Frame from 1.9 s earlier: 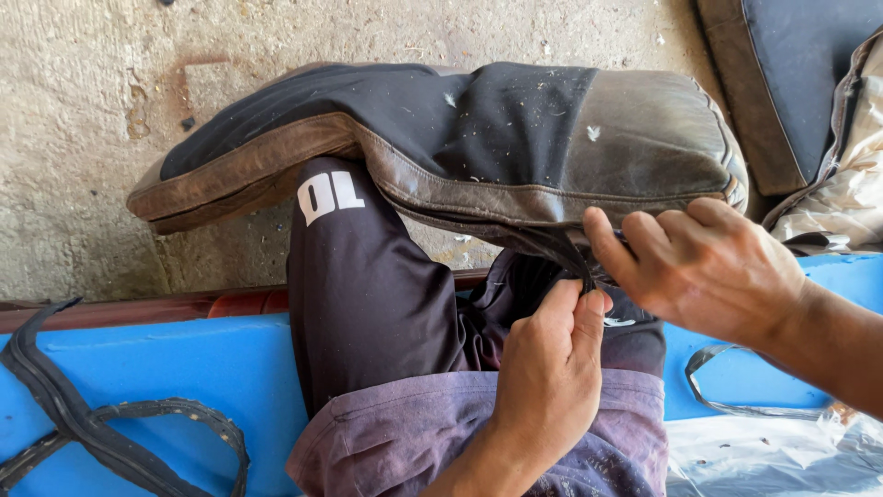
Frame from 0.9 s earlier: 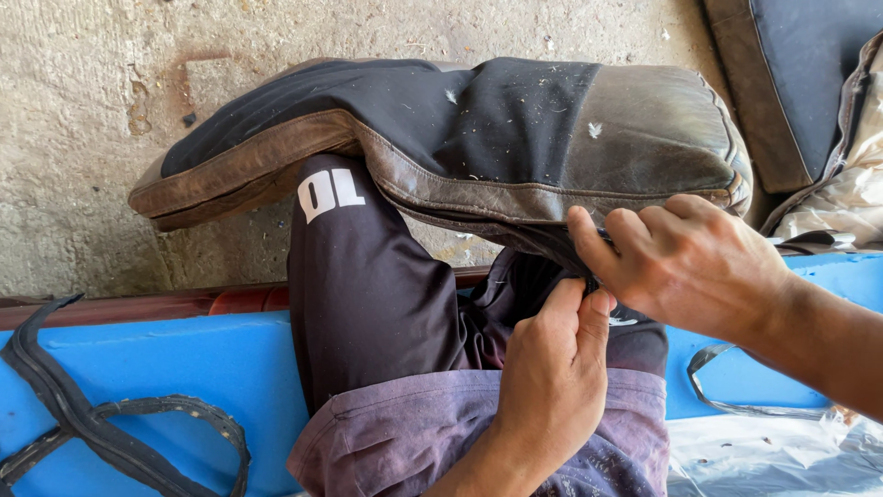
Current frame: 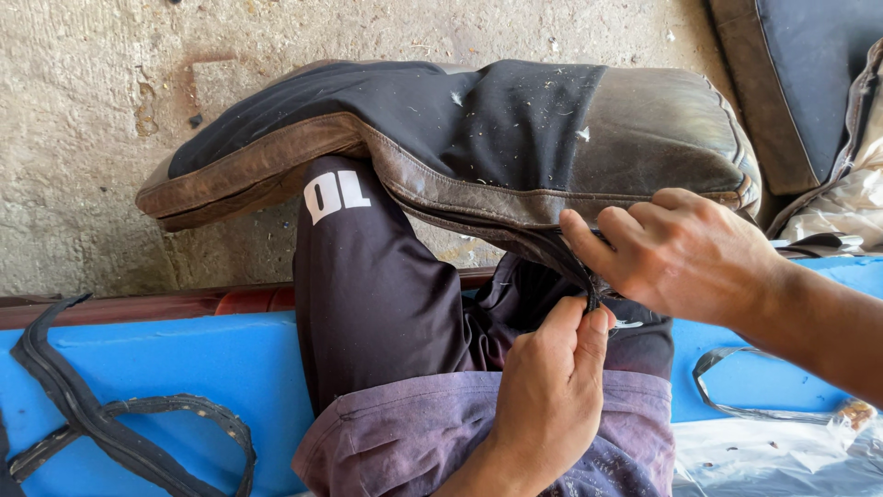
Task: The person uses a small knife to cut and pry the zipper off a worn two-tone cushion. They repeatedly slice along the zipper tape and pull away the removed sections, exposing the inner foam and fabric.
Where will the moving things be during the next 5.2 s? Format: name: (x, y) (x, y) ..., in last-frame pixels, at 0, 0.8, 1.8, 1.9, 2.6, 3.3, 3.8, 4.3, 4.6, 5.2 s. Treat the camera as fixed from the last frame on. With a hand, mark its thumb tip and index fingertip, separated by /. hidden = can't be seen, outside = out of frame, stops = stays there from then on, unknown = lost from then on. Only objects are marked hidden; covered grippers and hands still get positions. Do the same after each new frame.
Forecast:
blue-handled thread snips: hidden hidden hidden hidden hidden hidden hidden hidden (651, 294) (624, 347)
left hand: (604, 312)/(608, 321) (619, 318)/(613, 327) (612, 332)/(614, 334) (610, 332)/(614, 335) (613, 329)/(606, 339) (624, 327)/(609, 344) (634, 338)/(615, 352) (587, 350)/(588, 350) (570, 349)/(575, 368) (569, 349)/(581, 372)
right hand: (618, 252)/(558, 211) (613, 255)/(567, 212) (625, 264)/(572, 223) (625, 271)/(565, 228) (608, 265)/(553, 228) (599, 256)/(544, 224) (571, 246)/(530, 216) (592, 242)/(576, 204) (632, 320)/(643, 266) (616, 365)/(628, 321)

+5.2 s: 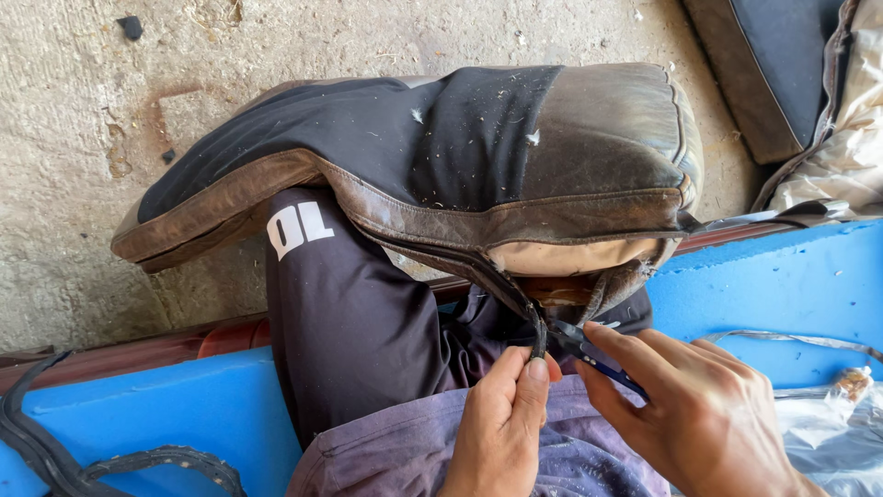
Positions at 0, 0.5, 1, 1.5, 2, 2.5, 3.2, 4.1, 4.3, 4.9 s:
worn black and brown cushion: (430, 163) (440, 166) (439, 168) (434, 169) (439, 169) (438, 173) (439, 171) (446, 171) (449, 170) (464, 170)
blue-handled thread snips: (593, 355) (592, 362) (583, 364) (591, 367) (579, 368) (579, 376) (595, 405) (581, 379) stops
left hand: (539, 361)/(555, 382) (561, 364)/(570, 367) (567, 378)/(555, 388) (539, 375)/(547, 395) (544, 373)/(552, 393) (541, 385)/(548, 400) (510, 412)/(528, 434) (548, 402)/(556, 411) (551, 403)/(561, 411) (557, 403)/(561, 400)
right hand: (587, 373)/(594, 328) (579, 369)/(591, 334) (584, 383)/(589, 336) (586, 384)/(596, 339) (573, 382)/(581, 339) (570, 388)/(580, 348) (589, 421)/(608, 376) (572, 394)/(585, 354) (575, 391)/(585, 353) (570, 383)/(577, 346)

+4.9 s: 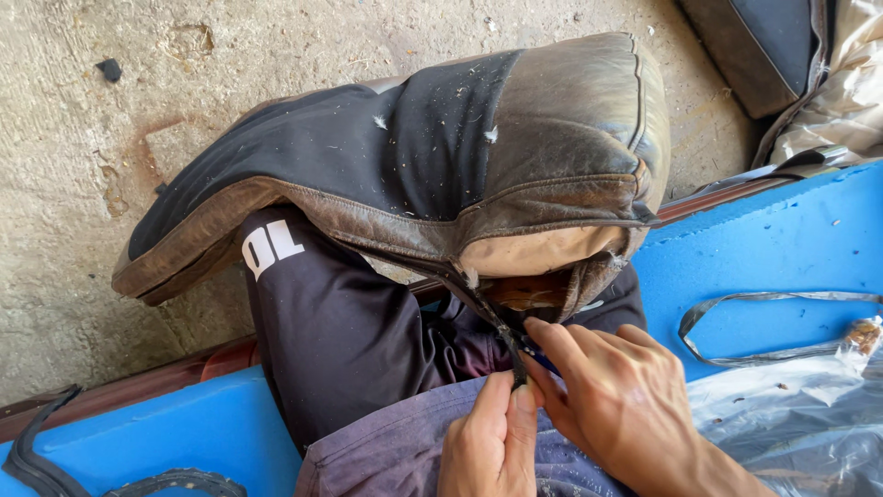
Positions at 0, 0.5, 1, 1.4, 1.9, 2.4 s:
worn black and brown cushion: (406, 166) (407, 169) (412, 158) (408, 160) (406, 159) (409, 142)
blue-handled thread snips: (539, 355) (581, 356) (592, 340) (649, 302) (585, 291) (632, 238)
left hand: (521, 387)/(530, 383) (557, 376)/(550, 387) (572, 360)/(558, 370) (586, 364)/(567, 370) (595, 362)/(574, 363) (573, 242)/(564, 224)
right hand: (532, 366)/(534, 328) (563, 364)/(565, 326) (585, 353)/(583, 314) (637, 321)/(639, 302) (565, 317)/(598, 318) (629, 262)/(636, 232)

